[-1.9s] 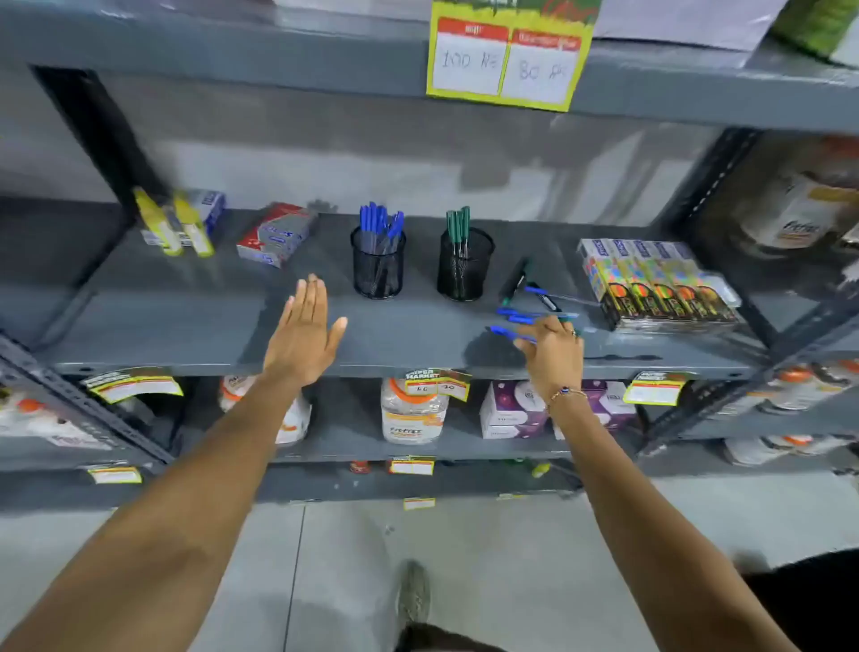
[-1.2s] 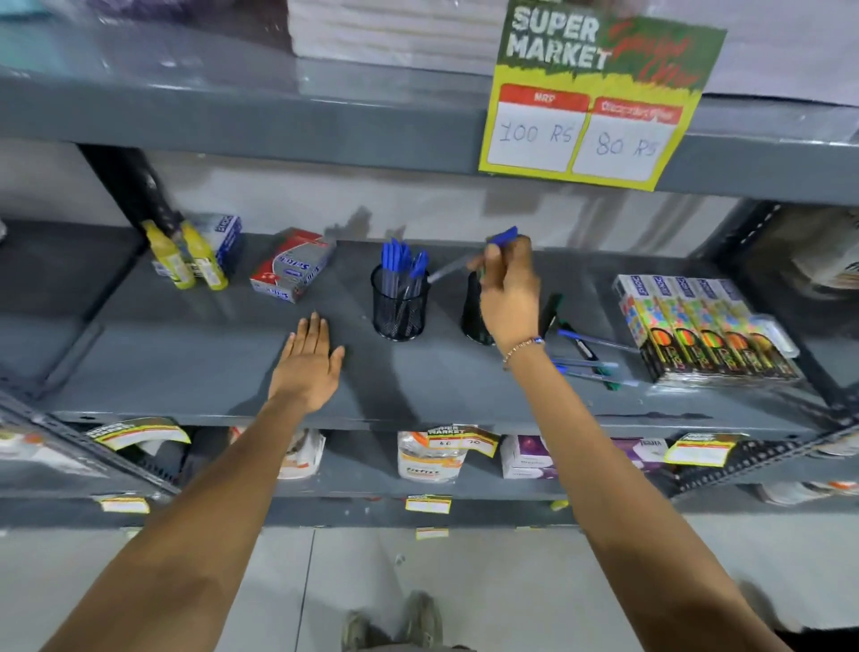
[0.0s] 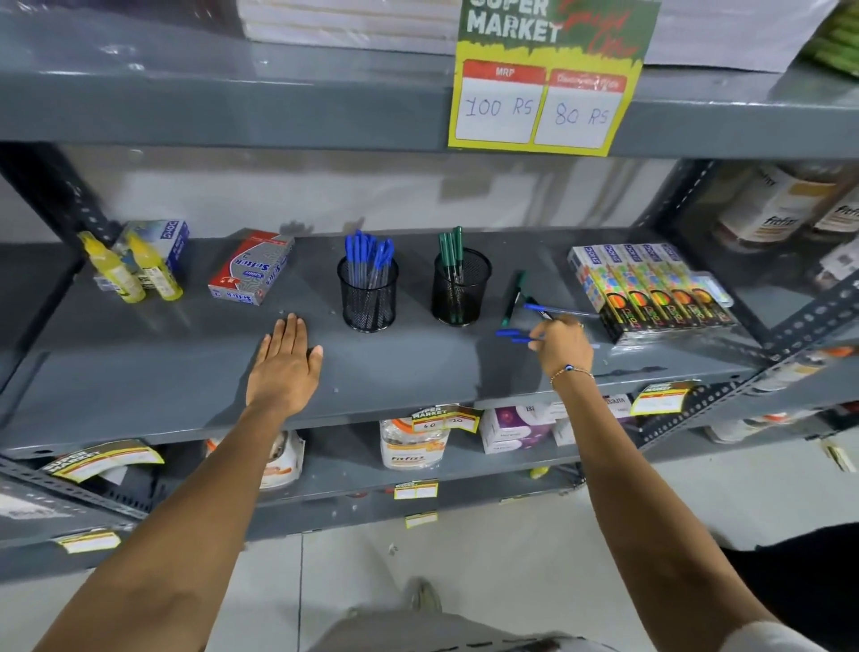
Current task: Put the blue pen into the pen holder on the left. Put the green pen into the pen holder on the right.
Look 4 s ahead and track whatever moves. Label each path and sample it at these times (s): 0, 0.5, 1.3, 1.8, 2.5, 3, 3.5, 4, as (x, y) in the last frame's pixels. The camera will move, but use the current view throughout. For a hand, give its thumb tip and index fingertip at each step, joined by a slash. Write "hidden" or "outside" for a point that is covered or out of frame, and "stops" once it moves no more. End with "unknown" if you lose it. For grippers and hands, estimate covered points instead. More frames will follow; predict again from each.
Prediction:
blue ballpoint pen: (529, 341) (407, 236) hidden hidden hidden hidden hidden hidden
blue ballpoint pen: (521, 333) (521, 333) (513, 332) (470, 265) hidden hidden hidden hidden
blue ballpoint pen: (561, 312) (561, 312) (561, 312) (561, 312) (561, 312) (534, 302) (540, 273) (398, 250)
right hand: (536, 343)/(534, 339) (437, 239)/(430, 232) (525, 321)/(514, 324) (480, 273)/(480, 274) (402, 249)/(409, 231) (539, 317)/(530, 300) (545, 282)/(544, 270) (422, 237)/(416, 230)

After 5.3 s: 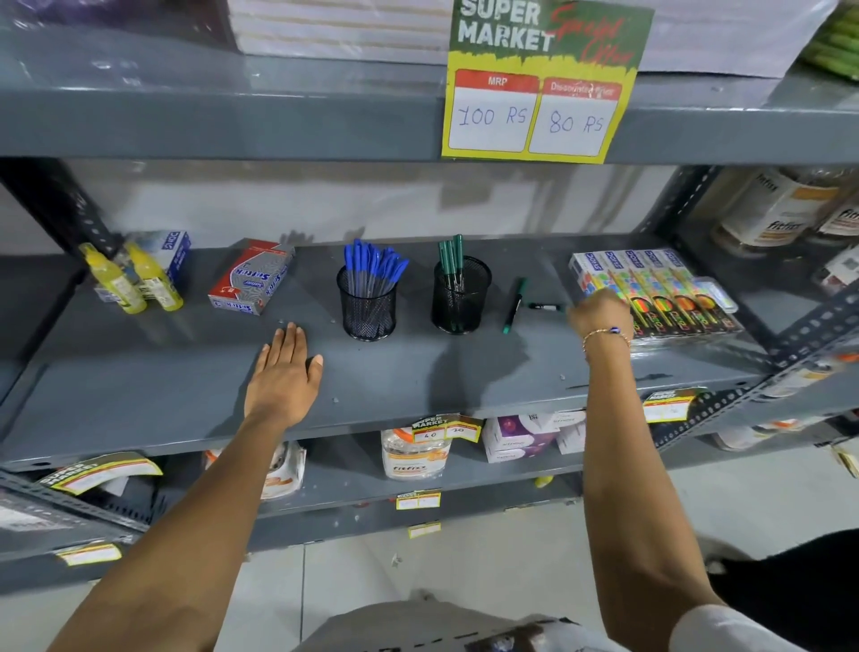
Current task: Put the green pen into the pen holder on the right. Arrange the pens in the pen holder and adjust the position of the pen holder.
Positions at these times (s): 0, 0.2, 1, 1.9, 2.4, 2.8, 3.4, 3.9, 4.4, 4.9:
green-capped black pen: (554, 308) (567, 240) hidden hidden hidden hidden hidden hidden hidden hidden
green-capped black pen: (514, 305) (514, 305) (514, 305) (520, 322) (486, 245) (466, 266) hidden hidden hidden hidden
left hand: (314, 356)/(295, 328) (315, 355)/(295, 328) (315, 354)/(295, 327) (315, 355)/(295, 326) (315, 355)/(294, 326) (314, 355)/(293, 327) (339, 256)/(306, 216) (362, 280)/(355, 239) (367, 288)/(361, 245) (351, 277)/(352, 223)
right hand: (574, 304)/(586, 312) (604, 208)/(602, 221) (536, 281)/(534, 290) (523, 304)/(531, 306) (495, 234)/(500, 237) (463, 270)/(476, 278) (411, 272)/(410, 279) (378, 266)/(385, 269) (362, 275)/(373, 266) (372, 276)/(384, 271)

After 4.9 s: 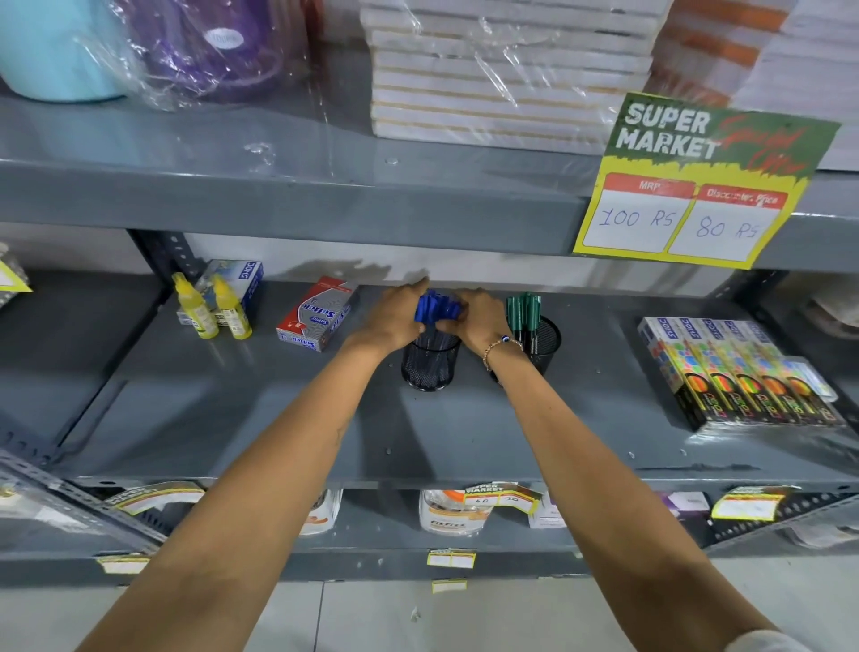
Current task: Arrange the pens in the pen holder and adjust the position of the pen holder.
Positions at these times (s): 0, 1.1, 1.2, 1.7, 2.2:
black mesh holder with blue pens: (429, 359) (432, 350) (433, 352) (441, 382) (456, 420)
black mesh holder with green pens: (534, 348) (526, 354) (527, 352) (537, 386) (559, 425)
bunch of blue pens: (436, 312) (433, 314) (434, 313) (441, 338) (457, 370)
left hand: (418, 327)/(423, 274) (448, 385)/(408, 331) (447, 381)/(416, 338) (454, 412)/(424, 375) (471, 454)/(439, 406)
right hand: (439, 328)/(453, 325) (497, 381)/(557, 345) (501, 378)/(546, 343) (513, 411)/(551, 378) (531, 453)/(570, 410)

